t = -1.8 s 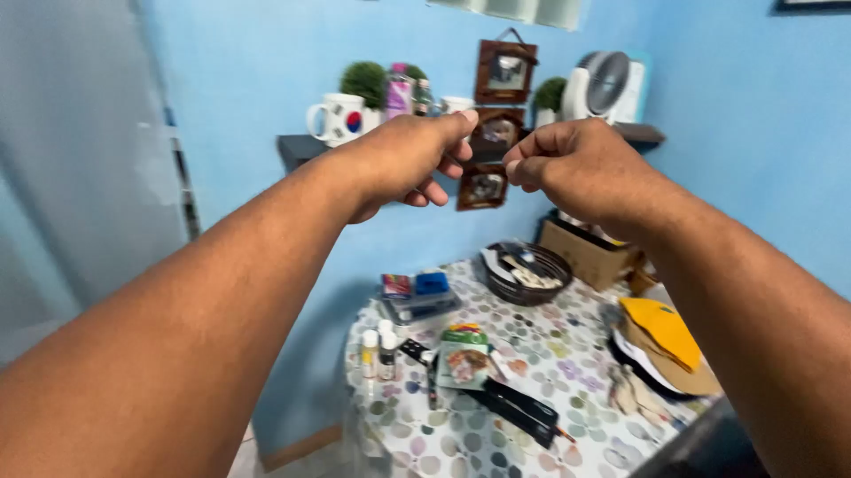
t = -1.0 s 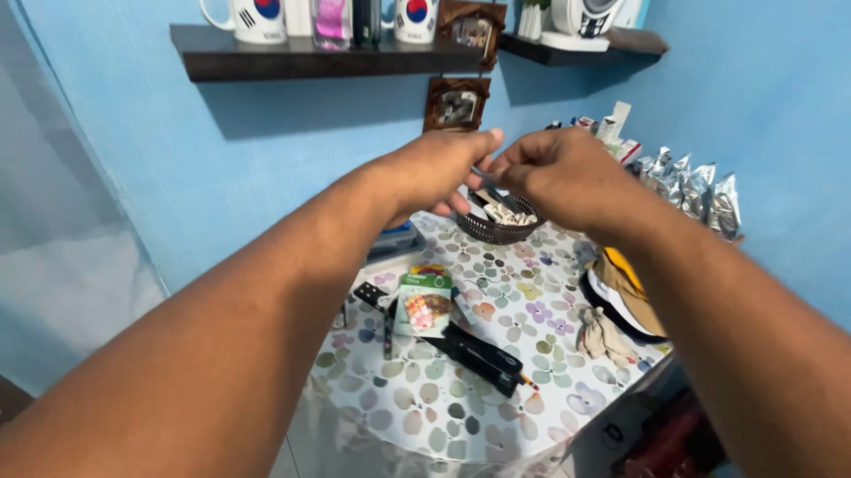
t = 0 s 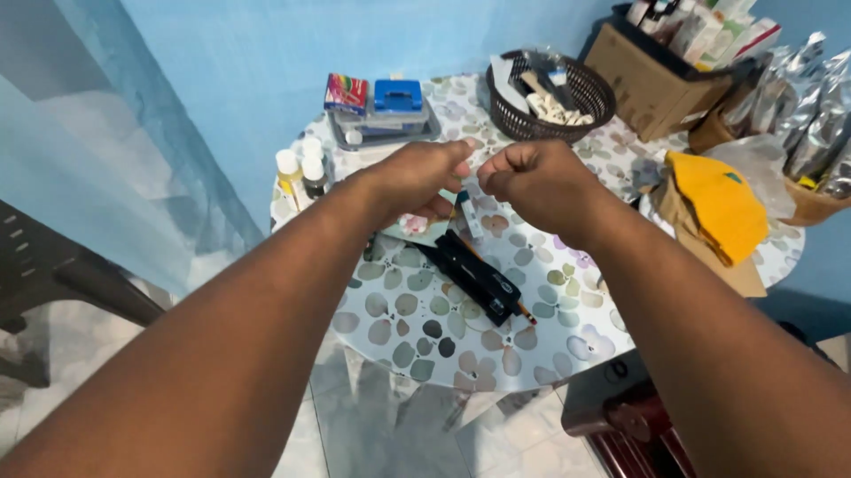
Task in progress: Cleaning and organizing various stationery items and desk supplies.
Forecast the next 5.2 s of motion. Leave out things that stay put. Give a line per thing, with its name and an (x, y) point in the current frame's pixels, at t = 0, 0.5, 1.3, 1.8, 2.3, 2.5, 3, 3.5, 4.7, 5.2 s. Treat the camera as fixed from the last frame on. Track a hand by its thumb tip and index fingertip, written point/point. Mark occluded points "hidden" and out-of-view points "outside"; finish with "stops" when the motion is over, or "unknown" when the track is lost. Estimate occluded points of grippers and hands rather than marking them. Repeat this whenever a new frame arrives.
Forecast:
long black stapler: (455, 263) (455, 263) (454, 245) (454, 247) (455, 264) (459, 259) (475, 259) (478, 270) (549, 245) (530, 255)
thin flat black strip: hidden hidden hidden hidden hidden hidden hidden hidden (599, 277) (612, 248)
left hand: (468, 141)/(463, 175) (460, 190)/(459, 217) (481, 241)/(475, 259) (490, 270)/(464, 273) (497, 296)/(471, 301) (505, 302)/(489, 305) (512, 290)/(494, 294) (516, 318)/(505, 320) (562, 283)/(574, 281) (542, 288)/(551, 290)
right hand: (487, 179)/(480, 183) (471, 227)/(468, 227) (483, 263)/(474, 250) (486, 274)/(468, 233) (497, 281)/(487, 242) (511, 281)/(497, 251) (534, 274)/(500, 265) (552, 301)/(515, 275) (591, 254)/(578, 262) (605, 242)/(600, 229)

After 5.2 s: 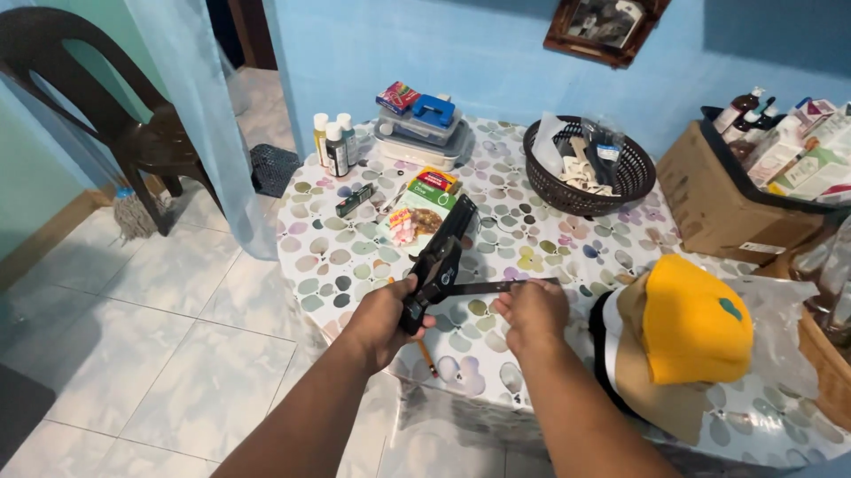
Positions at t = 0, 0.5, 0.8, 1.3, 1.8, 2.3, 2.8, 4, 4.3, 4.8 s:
long black stapler: (440, 263) (438, 256) (446, 267) (452, 268) (459, 267) (447, 264) (444, 271) (397, 278) (373, 283) (386, 269)
cream cloth with red stains: (577, 339) (577, 339) (577, 339) (549, 333) (528, 339) (512, 328) (521, 312) (341, 304) (376, 266) (408, 293)
left hand: (411, 278)/(428, 291) (403, 274)/(421, 288) (410, 282)/(427, 298) (416, 284)/(426, 297) (418, 287)/(419, 291) (407, 287)/(408, 291) (398, 285)/(399, 294) (315, 315)/(333, 328) (300, 288)/(321, 310) (342, 306)/(334, 296)
right hand: (518, 288)/(523, 278) (523, 285)/(528, 276) (501, 310)/(514, 299) (537, 360)/(557, 320) (557, 339)/(549, 325) (521, 347)/(525, 325) (530, 317)/(537, 312) (347, 313)/(354, 293) (378, 272)/(383, 258) (409, 307)/(412, 290)

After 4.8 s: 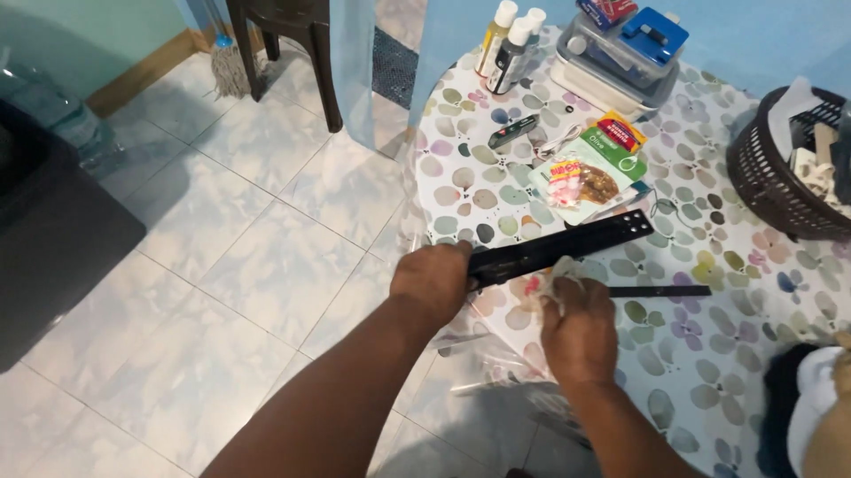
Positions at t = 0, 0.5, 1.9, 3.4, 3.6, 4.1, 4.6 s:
long black stapler: (539, 252) (550, 273) (547, 255) stops
cream cloth with red stains: (548, 285) (669, 310) (638, 251) (603, 244) (605, 238) (582, 243) (440, 251)
left hand: (469, 280)/(460, 263) (481, 283)/(484, 256) (478, 271)/(492, 239) (479, 273)/(490, 234) (483, 264)/(491, 240) (464, 268)/(458, 209) (445, 271)/(437, 242)
right hand: (545, 303)/(555, 283) (674, 312)/(684, 313) (642, 265)/(645, 238) (608, 249)/(598, 227) (611, 248)/(605, 222) (579, 251)/(579, 225) (457, 263)/(447, 232)

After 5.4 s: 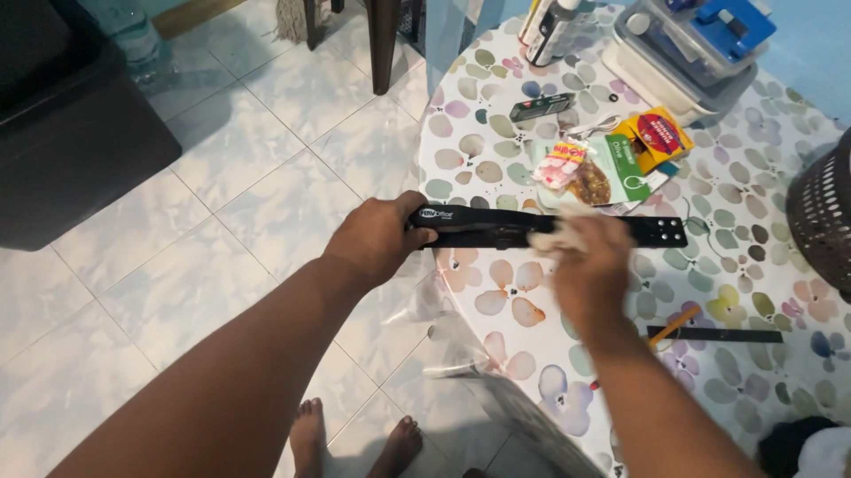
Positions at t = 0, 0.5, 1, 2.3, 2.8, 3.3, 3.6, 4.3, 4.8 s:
cream cloth with red stains: (558, 236) (532, 246) (502, 263) (486, 259) (493, 262) (489, 268) (453, 249) (478, 264) (486, 254)
left hand: (431, 237)/(424, 215) (438, 238)/(418, 220) (437, 240)/(419, 224) (441, 249)/(433, 231) (451, 232)/(444, 206) (449, 232)/(432, 210) (454, 229)/(442, 202) (448, 228)/(434, 198) (444, 236)/(441, 206)
right hand: (572, 248)/(573, 223) (527, 242)/(548, 240) (514, 236)/(527, 250) (424, 299)/(425, 264) (478, 303)/(477, 269) (491, 297)/(486, 267) (444, 292)/(441, 262) (455, 302)/(467, 269) (455, 280)/(472, 251)

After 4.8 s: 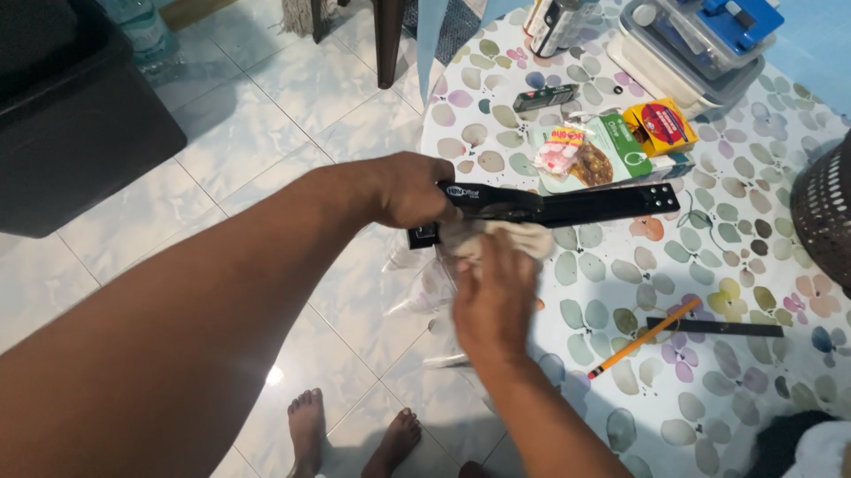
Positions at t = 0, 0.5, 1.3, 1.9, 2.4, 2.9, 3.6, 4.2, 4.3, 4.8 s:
long black stapler: (543, 210) (546, 205) (551, 205) (540, 248) (529, 236) (540, 246) (504, 193) (517, 286) (535, 304) (546, 342)
cream cloth with red stains: (495, 240) (492, 231) (531, 237) (629, 286) (649, 279) (658, 280) (587, 235) (606, 271) (614, 297) (619, 350)
left hand: (453, 222)/(449, 192) (454, 222)/(450, 193) (454, 231)/(455, 201) (432, 246)/(447, 224) (425, 186)/(453, 170) (505, 222)/(520, 204) (472, 152)/(478, 158) (556, 249)/(557, 250) (587, 276)/(591, 274) (614, 321)/(616, 318)
right hand: (463, 267)/(480, 237) (438, 272)/(457, 246) (508, 266)/(540, 224) (650, 295)/(654, 288) (662, 298)/(666, 281) (658, 299)/(669, 279) (605, 241)/(606, 217) (623, 282)/(628, 259) (623, 303)/(633, 279) (607, 359)/(632, 328)

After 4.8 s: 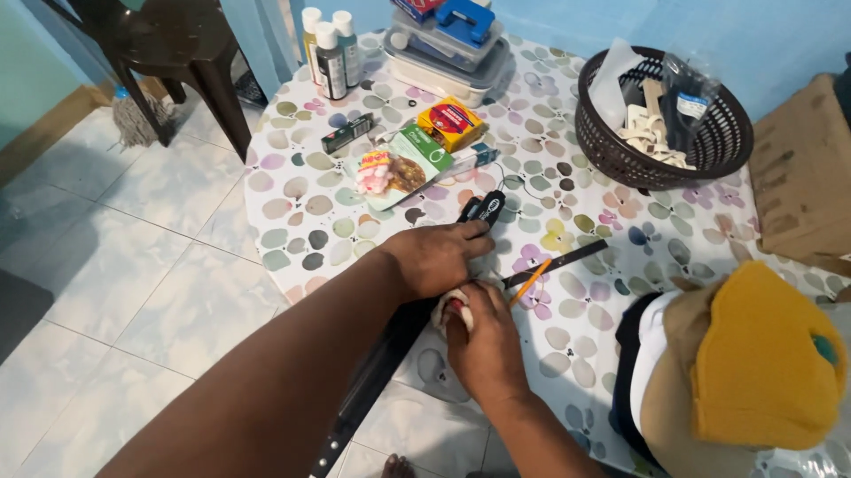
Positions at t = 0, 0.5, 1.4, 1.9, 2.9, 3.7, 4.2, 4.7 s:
long black stapler: (410, 325) (401, 328) (385, 260) (376, 260) (376, 267) (379, 265) (383, 264) (385, 261)
cream cloth with red stains: (459, 305) (453, 303) (502, 229) (437, 258) (455, 275) (429, 259) stops
left hand: (452, 283)/(458, 280) (423, 292)/(431, 252) (378, 277)/(380, 261) (374, 269)/(380, 260) (361, 282)/(364, 269) (354, 273)/(361, 269) (361, 272)/(366, 269) (364, 269)/(368, 265)
right hand: (453, 317)/(461, 283) (461, 303)/(460, 285) (528, 222)/(539, 218) (440, 262)/(446, 243) (459, 264)/(476, 266) (423, 269)/(428, 254) (424, 261)/(431, 254) (434, 265)/(439, 253)

